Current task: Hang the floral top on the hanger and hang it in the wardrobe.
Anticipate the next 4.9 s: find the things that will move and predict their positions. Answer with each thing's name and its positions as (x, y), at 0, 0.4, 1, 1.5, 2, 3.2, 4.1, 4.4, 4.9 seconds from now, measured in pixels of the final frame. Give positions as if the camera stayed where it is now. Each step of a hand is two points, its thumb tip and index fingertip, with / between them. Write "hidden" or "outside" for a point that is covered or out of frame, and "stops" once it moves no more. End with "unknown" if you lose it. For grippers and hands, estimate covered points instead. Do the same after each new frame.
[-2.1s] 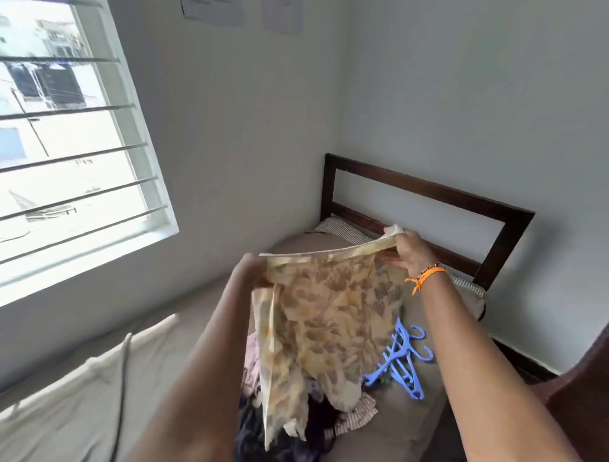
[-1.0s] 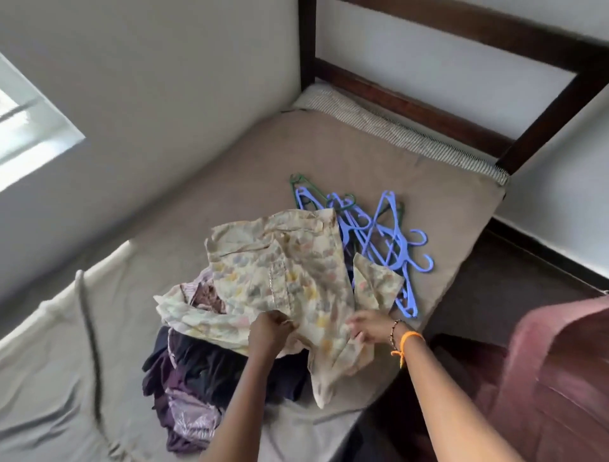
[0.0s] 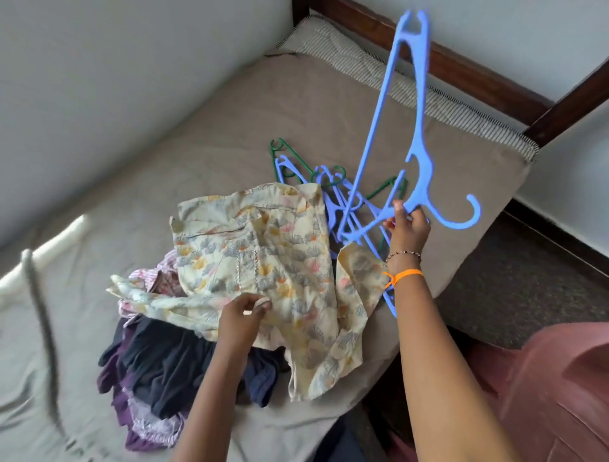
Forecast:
cream floral top: (271, 271) (225, 322) (140, 458) outside outside outside outside outside hidden
blue plastic hanger: (400, 157) (383, 146) (266, 238) (316, 80) (307, 140) (280, 255) (339, 231) (436, 193) outside
left hand: (267, 302)/(270, 306) (190, 329)/(187, 331) (73, 393)/(71, 409) outside (79, 363)/(60, 391) (104, 365)/(76, 397) (94, 373)/(110, 309) (41, 460)/(101, 415) unknown
right hand: (394, 205)/(392, 212) (317, 288)/(304, 299) (233, 411)/(224, 393) outside outside (242, 449)/(250, 429) (331, 447)/(323, 391) unknown

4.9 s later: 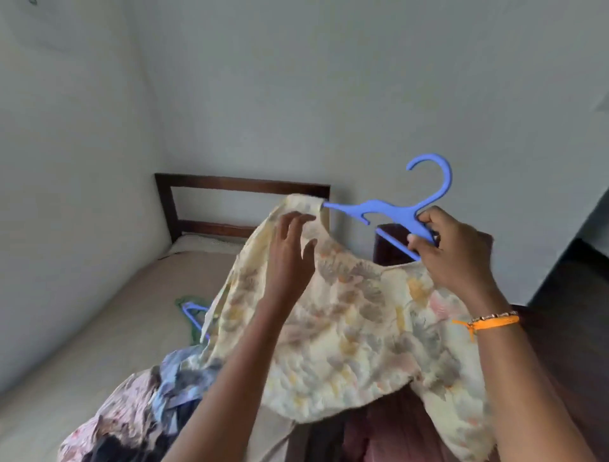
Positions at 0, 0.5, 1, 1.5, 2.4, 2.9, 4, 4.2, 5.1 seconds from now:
blue plastic hanger: (390, 219) outside hidden hidden hidden hidden hidden hidden hidden
left hand: (310, 243)/(312, 223) outside outside unknown
right hand: (411, 237)/(414, 229) outside unknown

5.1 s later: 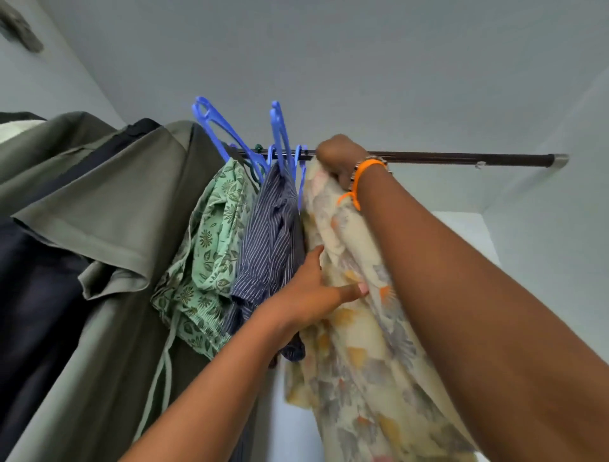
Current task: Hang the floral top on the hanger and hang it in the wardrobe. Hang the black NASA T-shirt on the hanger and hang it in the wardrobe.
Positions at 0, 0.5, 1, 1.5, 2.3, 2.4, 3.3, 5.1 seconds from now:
cream floral top: (362, 343) (193, 384) hidden hidden hidden hidden hidden hidden
blue plastic hanger: (302, 176) (285, 153) (285, 153) hidden hidden hidden hidden hidden
left hand: (364, 285)/(329, 244) (214, 297)/(247, 298) unknown
right hand: (322, 154)/(324, 152) (208, 299)/(243, 257) unknown

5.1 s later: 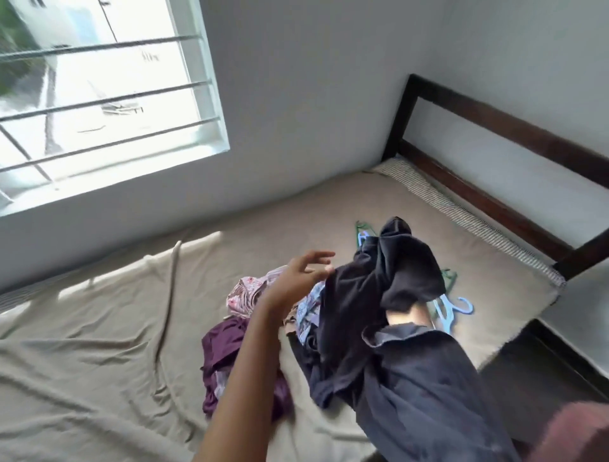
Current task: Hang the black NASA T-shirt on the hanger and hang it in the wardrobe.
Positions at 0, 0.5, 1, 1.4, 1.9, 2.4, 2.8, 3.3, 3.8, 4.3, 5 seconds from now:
black NASA T-shirt: hidden (365, 285) (360, 312) (362, 319) (368, 302) (391, 269) (384, 279) (413, 262) (376, 316) (377, 334) (382, 334)
blue plastic hanger: (443, 312) (443, 312) (443, 312) (443, 312) (443, 312) (443, 312) (443, 312) (443, 312) (443, 312) (438, 292) (460, 277)
left hand: (331, 270)/(339, 253) (368, 230)/(367, 226) (348, 220)/(354, 232) (379, 244)/(377, 222) (340, 212)/(363, 198) (349, 151)/(375, 139) (321, 198)/(325, 197) (339, 101)/(347, 93) (366, 235)/(369, 238) (387, 292)/(386, 297) (391, 293)/(385, 298)

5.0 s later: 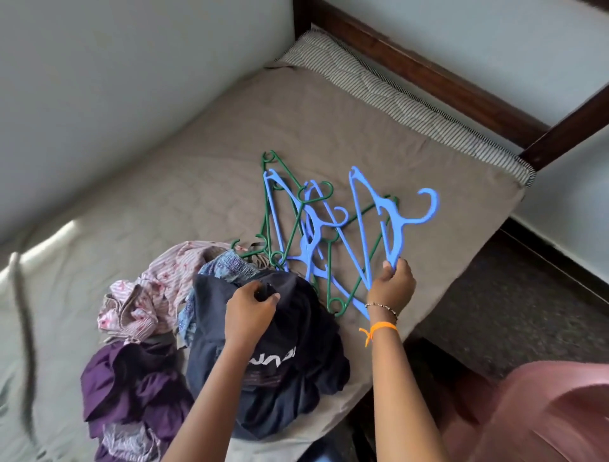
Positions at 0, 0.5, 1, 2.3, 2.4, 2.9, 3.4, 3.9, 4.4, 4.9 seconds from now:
black NASA T-shirt: (271, 352) (216, 425) outside outside outside outside hidden hidden hidden hidden
blue plastic hanger: (383, 229) (388, 179) (138, 298) (202, 392) (171, 422) outside hidden hidden hidden hidden
left hand: (277, 292)/(268, 301) (172, 308)/(183, 321) outside (42, 382)/(76, 343) (26, 370)/(59, 338) (8, 410)/outside unknown
right hand: (389, 266)/(387, 270) (295, 247)/(286, 267) (208, 329)/(215, 323) (291, 370)/(291, 357) (252, 403)/(255, 400) outside unknown

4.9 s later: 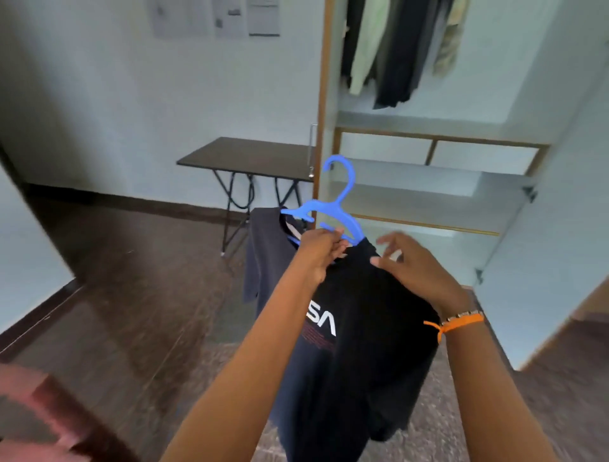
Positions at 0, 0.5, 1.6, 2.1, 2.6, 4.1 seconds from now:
black NASA T-shirt: (338, 333) (424, 228) (511, 21) outside outside (510, 0)
blue plastic hanger: (325, 214) (437, 141) outside outside outside outside
left hand: (341, 232)/(344, 232) (434, 175)/(439, 173) (487, 2)/(493, 3) outside outside (459, 34)/(464, 30)
right hand: (372, 254)/(370, 242) (462, 210)/(453, 212) outside outside outside (466, 30)/(463, 28)

